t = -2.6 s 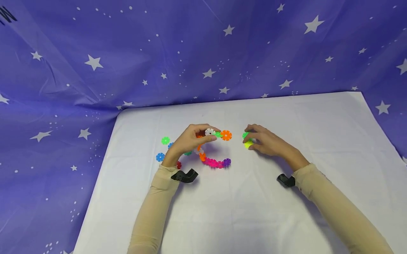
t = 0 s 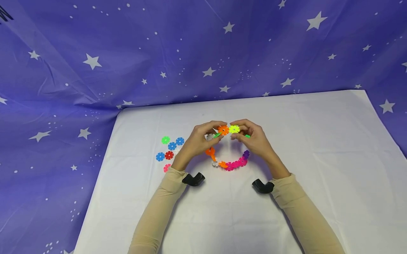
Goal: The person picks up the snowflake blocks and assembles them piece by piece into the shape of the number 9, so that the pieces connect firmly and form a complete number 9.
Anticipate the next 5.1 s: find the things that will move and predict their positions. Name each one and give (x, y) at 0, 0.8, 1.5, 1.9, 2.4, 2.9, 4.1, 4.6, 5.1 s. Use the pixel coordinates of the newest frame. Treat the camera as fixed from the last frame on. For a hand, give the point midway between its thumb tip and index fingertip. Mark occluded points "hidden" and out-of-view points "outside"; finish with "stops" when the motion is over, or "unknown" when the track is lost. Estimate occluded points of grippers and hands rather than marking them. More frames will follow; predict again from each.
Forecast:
yellow snowflake block: (234, 129) (234, 132) (234, 132) (230, 130) (228, 131) stops
green snowflake block: (247, 137) (247, 137) (247, 137) (247, 137) (251, 135) (253, 133) (236, 129) stops
purple snowflake block piece: (246, 155) (244, 154) (242, 153) (242, 153) (240, 152) (241, 152) (241, 150) stops
right hand: (231, 130) (228, 134) (228, 135) (245, 126) (251, 137) (252, 136) (235, 131) stops

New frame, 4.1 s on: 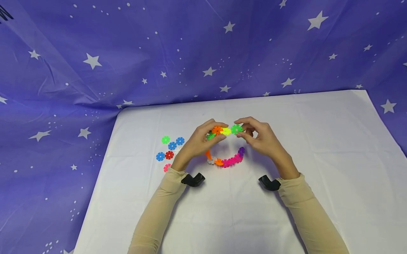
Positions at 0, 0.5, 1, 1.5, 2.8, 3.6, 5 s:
yellow snowflake block: (226, 131) (227, 132) (225, 132) (226, 132) (220, 132) stops
green snowflake block: (237, 129) (236, 131) (236, 130) (234, 130) (228, 131) stops
light green snowflake block: (249, 136) (249, 136) (249, 136) (249, 136) (250, 139) (239, 131) (234, 129)
right hand: (236, 131) (235, 132) (234, 133) (233, 133) (249, 140) (236, 134) (233, 131)

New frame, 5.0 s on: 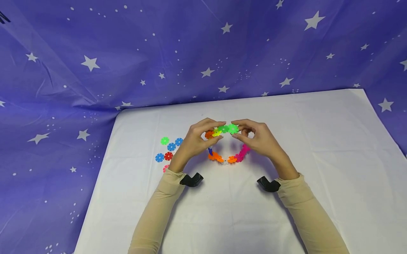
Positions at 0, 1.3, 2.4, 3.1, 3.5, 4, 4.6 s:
light green snowflake block: (233, 129) (230, 131) (226, 132) stops
white snowflake block: hidden hidden (261, 145) (238, 133) (236, 133) (234, 132) (233, 135)
right hand: (232, 131) (230, 133) (262, 145) (237, 134) (234, 135) (233, 135) (230, 139)

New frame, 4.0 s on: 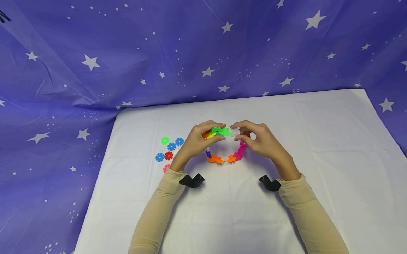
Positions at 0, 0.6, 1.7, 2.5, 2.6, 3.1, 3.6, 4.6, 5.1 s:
multicolored snowflake block chain: (209, 155) (209, 154) (207, 153) (221, 146) (220, 147) (221, 147) (223, 144) stops
light green snowflake block: (225, 132) (225, 134) (220, 131) (221, 135) (222, 135) (221, 135) (217, 136) hidden hidden
white snowflake block: (234, 132) (234, 135) (229, 131) (230, 133) (230, 134) (230, 134) (226, 135) stops
right hand: (233, 134) (230, 138) (237, 138) (238, 138) (239, 138) (237, 139) (237, 139) (234, 144) (234, 143)

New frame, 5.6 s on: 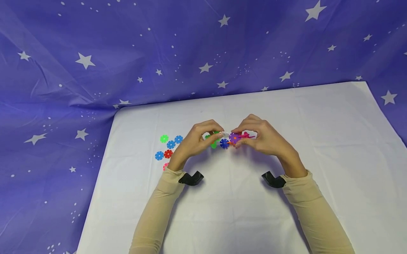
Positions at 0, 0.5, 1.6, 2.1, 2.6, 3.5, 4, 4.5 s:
multicolored snowflake block chain: (225, 143) (224, 143) (223, 146) (223, 161) (225, 161) (224, 166) stops
right hand: (234, 141) (235, 136) (235, 137) (233, 136) (236, 140) (234, 133) (233, 130) (228, 131)

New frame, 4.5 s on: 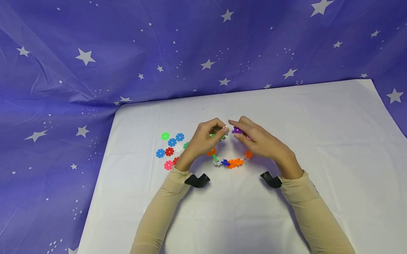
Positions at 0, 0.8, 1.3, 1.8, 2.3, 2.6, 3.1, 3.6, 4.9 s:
multicolored snowflake block chain: (225, 163) (226, 161) (225, 162) (225, 162) (225, 161) (231, 160) (233, 160) (225, 167) (204, 162)
white snowflake block: (228, 128) (231, 129) (232, 129) (229, 129) (228, 128) (225, 149) (225, 149) (225, 149) (239, 133)
purple snowflake block piece: (237, 131) (239, 129) (239, 131) (237, 132) (235, 131) (238, 131) (263, 119) (267, 130) hidden
left hand: (227, 131) (228, 130) (229, 130) (227, 130) (228, 128) (225, 127) (224, 131) (214, 138) (216, 139)
right hand: (231, 130) (235, 130) (236, 133) (233, 134) (231, 133) (234, 133) (259, 122) (264, 131) (236, 135)

